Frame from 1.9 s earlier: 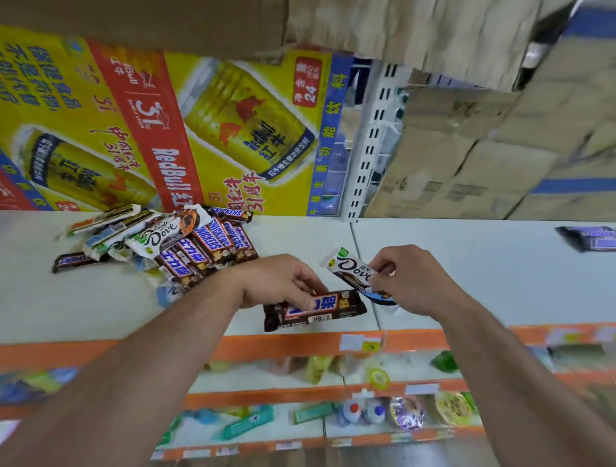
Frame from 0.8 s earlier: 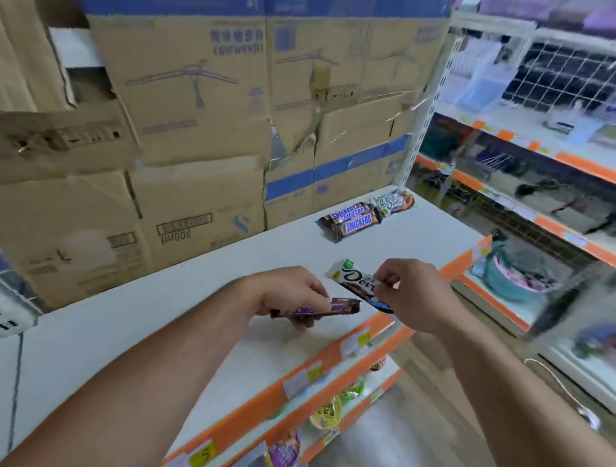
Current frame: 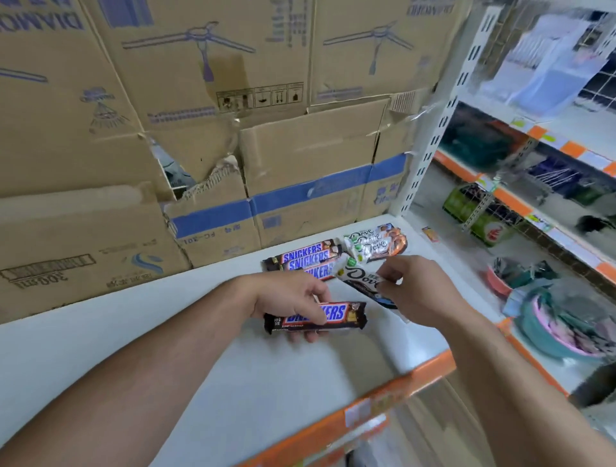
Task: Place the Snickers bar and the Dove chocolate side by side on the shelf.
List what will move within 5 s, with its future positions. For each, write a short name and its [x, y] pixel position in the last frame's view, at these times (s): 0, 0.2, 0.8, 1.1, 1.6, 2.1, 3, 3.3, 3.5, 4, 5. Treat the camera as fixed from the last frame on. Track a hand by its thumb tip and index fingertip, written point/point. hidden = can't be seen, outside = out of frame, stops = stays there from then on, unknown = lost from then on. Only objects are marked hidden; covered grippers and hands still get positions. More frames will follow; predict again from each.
Snickers bar: [316, 316] [348, 307] [357, 301] [355, 303] [340, 306] [329, 299] [320, 282] stops
white and blue Dove bar: [369, 283] [390, 264] [379, 256] [380, 256] [384, 256] [384, 256] [384, 256] [384, 256] [384, 256] [384, 256] hidden
left hand: [322, 321]/[326, 318] [359, 308]/[363, 306] [371, 298]/[371, 291] [369, 299]/[369, 292] [347, 299]/[353, 292] [336, 290]/[344, 283] [325, 276]/[321, 267] [340, 308]/[333, 287] [333, 332]/[317, 304] [257, 390]/[234, 356] outside
right hand: [383, 283]/[381, 285] [409, 264]/[411, 269] [396, 244]/[391, 246] [391, 261]/[393, 251] [387, 274]/[400, 275] [384, 280]/[398, 278] [385, 286]/[398, 281] [384, 288]/[398, 283] [390, 297]/[398, 291] [304, 373]/[303, 346] outside

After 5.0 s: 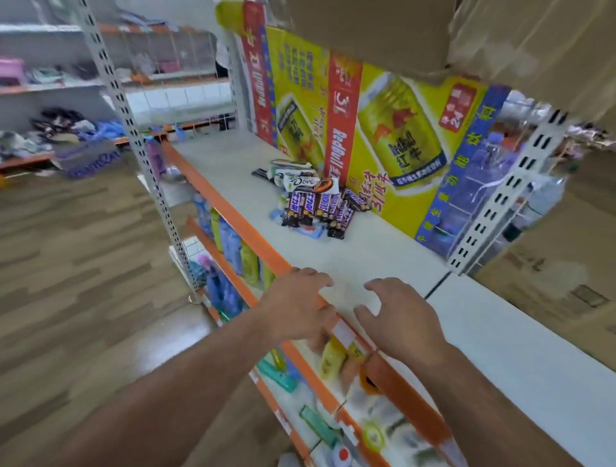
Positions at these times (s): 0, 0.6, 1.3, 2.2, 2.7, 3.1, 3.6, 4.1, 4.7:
white and orange Dove bar: [310, 183] [310, 183] [311, 181] [312, 172] [353, 206] [377, 232] [407, 305] outside outside
Snickers bar: [309, 207] [309, 207] [310, 201] [312, 211] [363, 238] [378, 271] [396, 358] outside outside
left hand: [333, 305]/[331, 278] [291, 220]/[294, 209] [300, 190]/[306, 177] [300, 176]/[299, 170] [337, 210]/[339, 206] [359, 234]/[362, 230] [385, 301]/[389, 296] outside outside
right hand: [357, 304]/[363, 282] [302, 217]/[308, 217] [294, 209]/[304, 207] [309, 211]/[315, 218] [364, 249]/[370, 239] [376, 288]/[395, 269] [383, 381]/[414, 366] outside unknown

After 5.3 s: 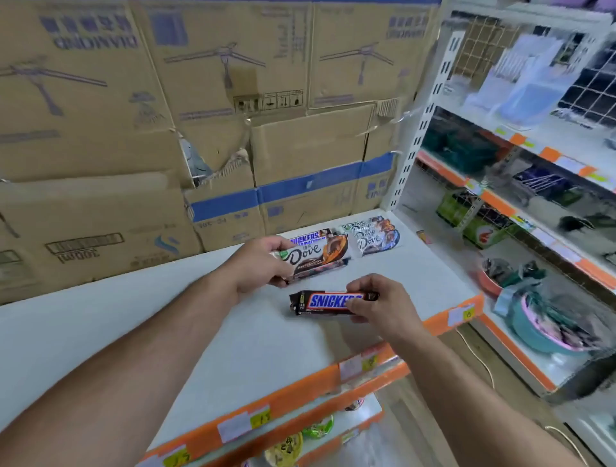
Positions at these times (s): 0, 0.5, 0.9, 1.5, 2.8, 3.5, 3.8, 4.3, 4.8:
white and orange Dove bar: [315, 253] [300, 243] [311, 242] [371, 248] [380, 248] [379, 250] [379, 250] hidden hidden
Snickers bar: [333, 302] [317, 273] [321, 271] hidden [321, 273] [321, 273] [321, 273] hidden hidden
left hand: [290, 275]/[298, 257] [283, 268]/[288, 250] [298, 267]/[301, 251] [358, 265]/[361, 248] [371, 248]/[362, 235] [360, 306]/[336, 287] [277, 367]/[250, 340] outside outside
right hand: [349, 304]/[350, 297] [328, 266]/[328, 260] [328, 268]/[338, 252] [407, 277]/[415, 256] [413, 274]/[421, 263] [391, 300]/[383, 267] [319, 358]/[308, 316] outside outside

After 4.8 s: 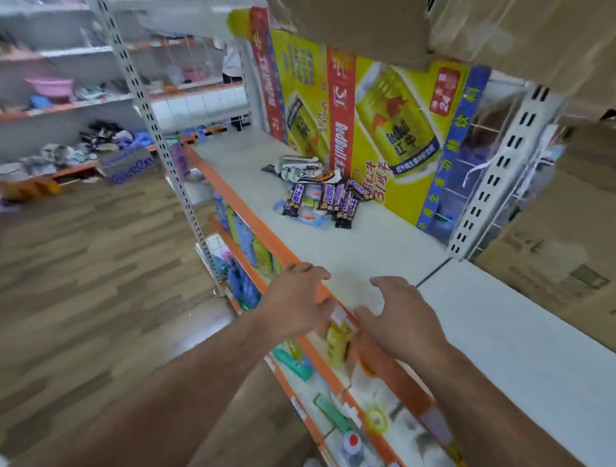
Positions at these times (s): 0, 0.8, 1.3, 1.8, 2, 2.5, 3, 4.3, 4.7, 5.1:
Snickers bar: [295, 197] [295, 197] [289, 202] [287, 205] [298, 202] [316, 216] [351, 257] outside hidden hidden
white and orange Dove bar: [314, 175] [314, 175] [309, 176] [313, 178] [318, 178] [351, 204] [400, 262] hidden hidden hidden
left hand: [333, 298]/[328, 272] [287, 197]/[298, 191] [281, 198]/[296, 191] [283, 200]/[302, 194] [292, 200]/[300, 197] [300, 226]/[316, 225] [322, 268]/[355, 261] outside outside unknown
right hand: [357, 304]/[370, 277] [306, 193]/[314, 188] [312, 185]/[314, 167] [314, 183]/[316, 177] [319, 180]/[319, 176] [352, 213]/[350, 201] [401, 278]/[398, 258] unknown

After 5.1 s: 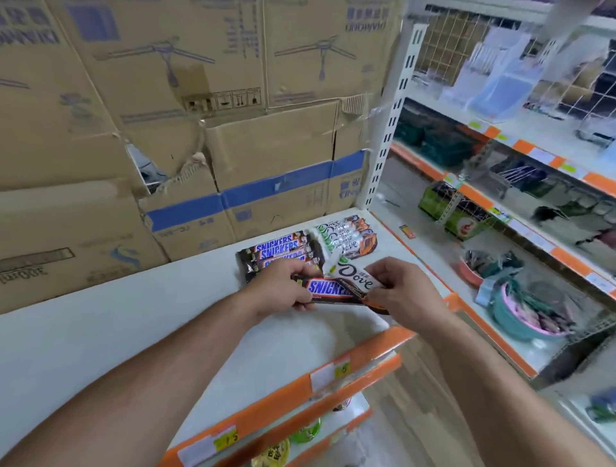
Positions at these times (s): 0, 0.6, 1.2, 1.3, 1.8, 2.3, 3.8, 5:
Snickers bar: [327, 289] [339, 291] [325, 293] [321, 297] [309, 293] [300, 286] [290, 290] [290, 290]
white and orange Dove bar: [356, 279] [351, 260] [358, 254] stops
left hand: [305, 301]/[319, 284] [319, 308]/[328, 289] [305, 311]/[312, 291] [299, 314]/[306, 294] [289, 309]/[291, 291] [280, 287]/[274, 281] outside unknown
right hand: [372, 297]/[365, 280] [365, 254]/[350, 252] [362, 274]/[364, 273] [359, 287]/[364, 285] [359, 296]/[357, 286] [361, 297]/[358, 287] outside/[90, 412] outside

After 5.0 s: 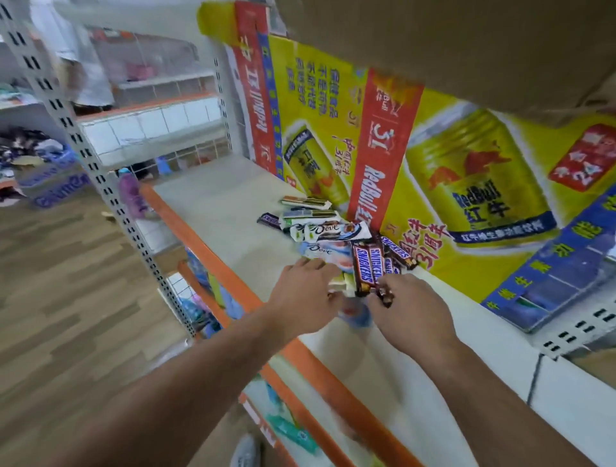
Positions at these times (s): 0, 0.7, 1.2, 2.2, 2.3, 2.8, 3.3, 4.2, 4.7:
Snickers bar: [368, 266] [360, 256] [352, 261] outside outside outside hidden hidden hidden
white and blue Dove bar: [331, 231] [336, 224] [339, 221] [536, 415] [568, 459] outside hidden hidden hidden
left hand: [341, 292]/[337, 272] [323, 242]/[329, 220] [331, 230]/[331, 226] [478, 402]/[507, 389] [501, 435]/[533, 425] outside unknown
right hand: [369, 293]/[377, 286] [355, 270]/[371, 260] [358, 273]/[365, 269] outside outside outside unknown

